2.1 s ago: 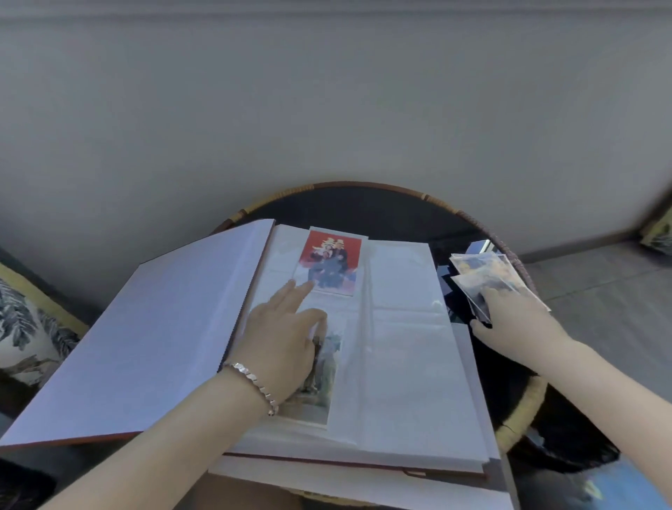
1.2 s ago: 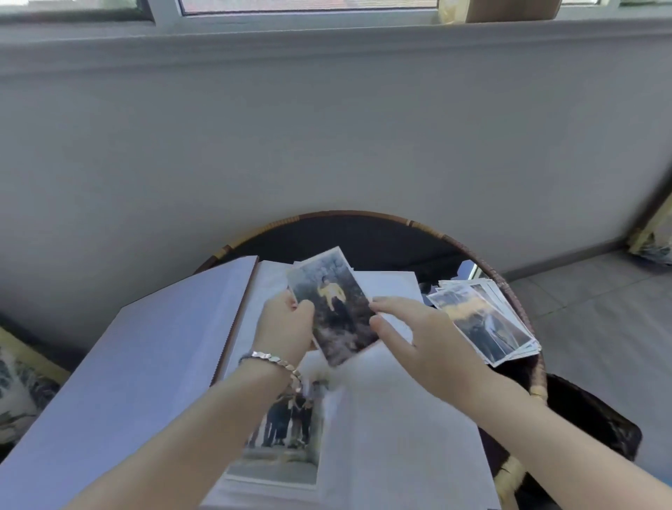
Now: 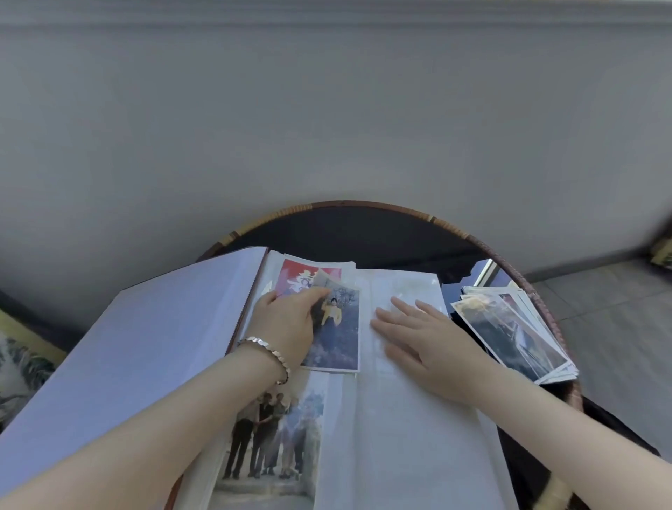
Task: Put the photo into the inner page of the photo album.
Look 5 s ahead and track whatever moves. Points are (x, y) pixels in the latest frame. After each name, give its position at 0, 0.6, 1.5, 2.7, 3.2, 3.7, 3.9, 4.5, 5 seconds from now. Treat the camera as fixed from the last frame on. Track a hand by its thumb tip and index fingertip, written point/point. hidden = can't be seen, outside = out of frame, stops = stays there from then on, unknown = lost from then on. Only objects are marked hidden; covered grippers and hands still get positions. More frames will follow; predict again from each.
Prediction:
portrait photo of person in yellow top: (332, 324) (345, 328) (366, 305) (331, 304) (333, 308) (336, 306) (337, 315) (370, 308) (370, 300)
left hand: (306, 297)/(329, 280) (333, 284)/(355, 292) (357, 269)/(366, 265) (307, 264)/(323, 263) (305, 268)/(324, 265) (312, 266)/(332, 266) (319, 271)/(340, 278) (352, 282)/(358, 258) (347, 284)/(343, 276)
right hand: (384, 338)/(362, 314) (391, 343)/(383, 321) (394, 344)/(386, 319) (403, 346)/(400, 347) (405, 338)/(378, 330) (411, 345)/(396, 346) (407, 351)/(399, 337) (391, 326)/(393, 332) (391, 321)/(392, 330)

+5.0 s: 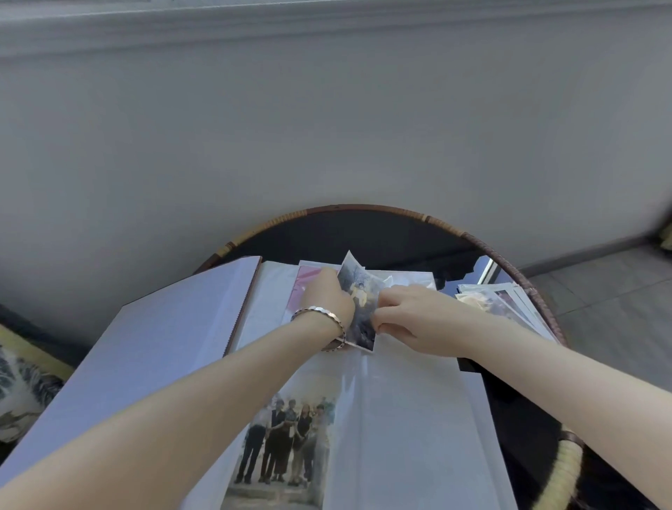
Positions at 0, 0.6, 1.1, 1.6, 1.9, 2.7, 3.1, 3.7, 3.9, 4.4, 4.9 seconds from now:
portrait photo of person in yellow top: (362, 305) (380, 316) (392, 319) (409, 319) (410, 319) (415, 321) (415, 321) hidden hidden hidden hidden
landscape photo with dark slope: (486, 306) (486, 306) (486, 306) (486, 306) (486, 306) (502, 327) (499, 320) (404, 330) (369, 321) (431, 301) (411, 304)
clear plastic album page with photo pockets: (296, 379) (296, 379) (296, 379) (296, 379) (296, 379) (296, 379) (329, 360) (346, 378) stops
left hand: (340, 289)/(337, 281) (363, 301)/(351, 290) (360, 317)/(359, 316) (375, 307)/(375, 320) (379, 307)/(366, 283) (318, 328)/(290, 296) (333, 324)/(339, 319) (366, 294)/(374, 302) (336, 296)/(339, 296) (370, 305)/(335, 273) (339, 297)/(339, 301)
right hand: (384, 324)/(387, 333) (407, 333)/(407, 296) (409, 349)/(408, 322) (407, 349)/(408, 323) (407, 351)/(408, 325) (499, 331)/(507, 343) (523, 319)/(498, 303) (453, 346)/(396, 307) (422, 330)/(425, 275) (457, 293)/(453, 303) (435, 291)/(430, 297)

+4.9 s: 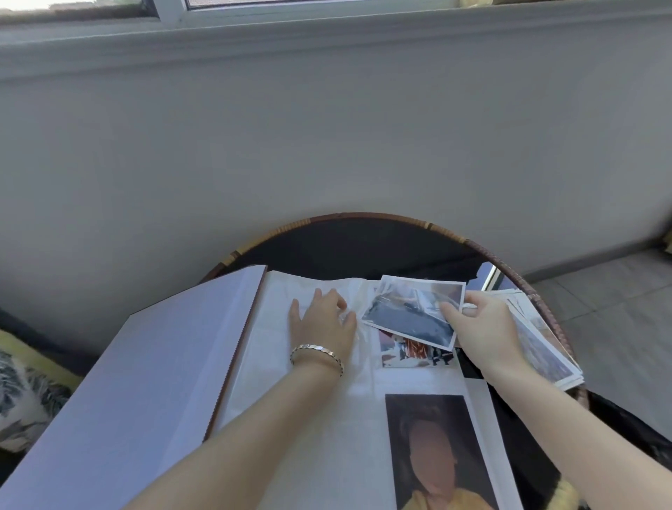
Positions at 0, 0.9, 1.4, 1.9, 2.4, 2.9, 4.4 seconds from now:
landscape photo with dark slope: (415, 311) (364, 310) (333, 308) (330, 310) (323, 307) (321, 307) (308, 307)
group photo with person in striped shirt: (538, 347) (538, 347) (538, 347) (538, 347) (538, 347) (538, 347) (502, 342)
left hand: (343, 305)/(343, 308) (333, 353)/(306, 307) (331, 360)/(308, 313) (334, 358)/(315, 318) (333, 359)/(323, 321) (333, 359)/(323, 321) (367, 376)/(340, 334)
right hand: (439, 298)/(434, 303) (397, 294)/(400, 311) (370, 298)/(373, 295) (359, 302)/(379, 306) (354, 298)/(367, 298) (359, 292)/(361, 298) (500, 352)/(505, 361)

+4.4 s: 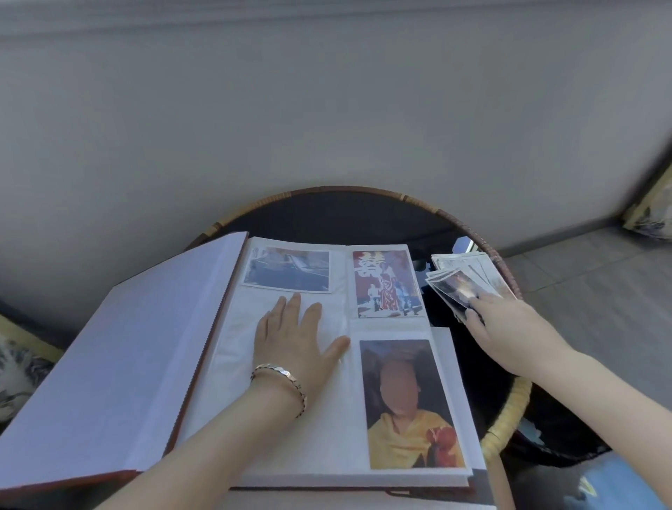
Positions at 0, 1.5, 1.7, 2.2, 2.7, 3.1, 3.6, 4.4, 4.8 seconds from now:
group photo with person in striped shirt: (464, 294) (435, 310) (423, 311) (386, 315) (348, 324) (337, 330) (291, 329) (280, 329) (276, 330)
left hand: (343, 325)/(319, 292) (328, 317)/(326, 322) (329, 316)/(328, 318) (325, 324)/(324, 333) (293, 322)/(274, 290) (291, 359)/(241, 298) (289, 356)/(236, 292) (289, 358)/(234, 293) (303, 353)/(273, 297)
right hand: (461, 301)/(467, 310) (454, 299)/(440, 274) (442, 303)/(451, 258) (411, 300)/(413, 290) (371, 317)/(370, 305) (382, 320)/(377, 310) (338, 323)/(339, 319) (334, 316)/(336, 319) (373, 297)/(368, 302)

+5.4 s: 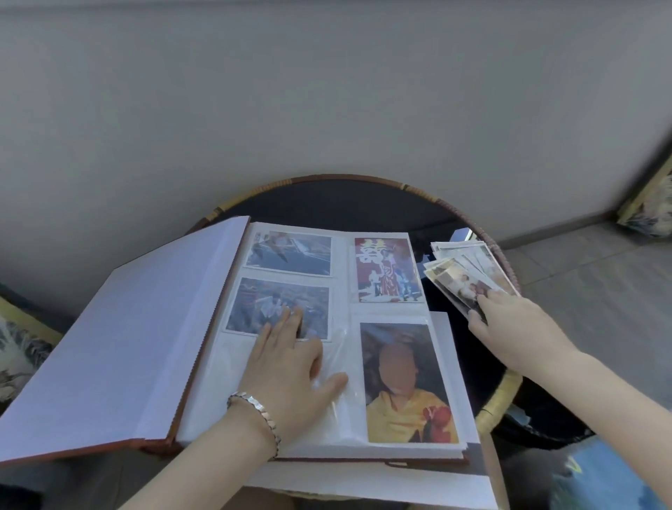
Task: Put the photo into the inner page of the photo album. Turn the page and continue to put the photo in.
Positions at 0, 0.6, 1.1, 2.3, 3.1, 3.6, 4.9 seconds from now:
photo of people with one dressed in white: (467, 289) (456, 291) (415, 361) (353, 391) (299, 383) (267, 394) hidden
clear plastic album page with photo pockets: (327, 321) (327, 321) (327, 321) (327, 321) (327, 321) (327, 321) (166, 247)
left hand: (349, 365)/(317, 373) (369, 383)/(321, 363) (340, 354)/(329, 363) (342, 343)/(335, 354) (256, 454)/(232, 312) (248, 454)/(237, 310) (79, 280)/(86, 317)
right hand: (469, 311)/(472, 306) (477, 308)/(450, 289) (421, 369)/(411, 360) (390, 358)/(369, 339) (351, 354)/(350, 345) (320, 359)/(326, 362) (269, 301)/(266, 271)

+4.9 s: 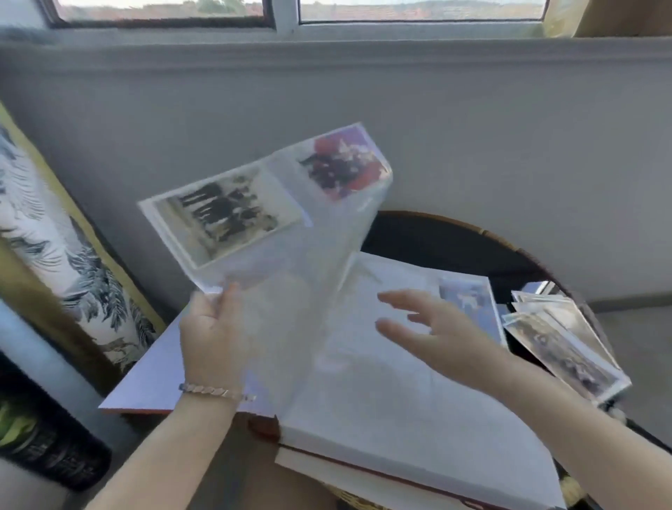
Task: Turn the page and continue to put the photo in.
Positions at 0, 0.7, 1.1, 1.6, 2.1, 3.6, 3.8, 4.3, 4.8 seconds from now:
outdoor group photo with golden background: (567, 358) (567, 358) (540, 332) (542, 342) (395, 338) (209, 259) (225, 261) (238, 271) (233, 264)
clear plastic album page with photo pockets: (289, 258) (236, 328) stops
left hand: (236, 274)/(238, 303) (304, 335)/(310, 300) (327, 321)/(330, 308) (332, 323)/(336, 305) (383, 336)/(390, 328) (192, 256)/(186, 260) (209, 261)/(202, 263) (225, 272)/(219, 273) (215, 260)/(212, 258)
right hand: (374, 318)/(370, 292) (290, 363)/(275, 338) (515, 334)/(514, 322) (533, 346)/(539, 361) (396, 354)/(385, 340) (275, 263)/(272, 256) stops

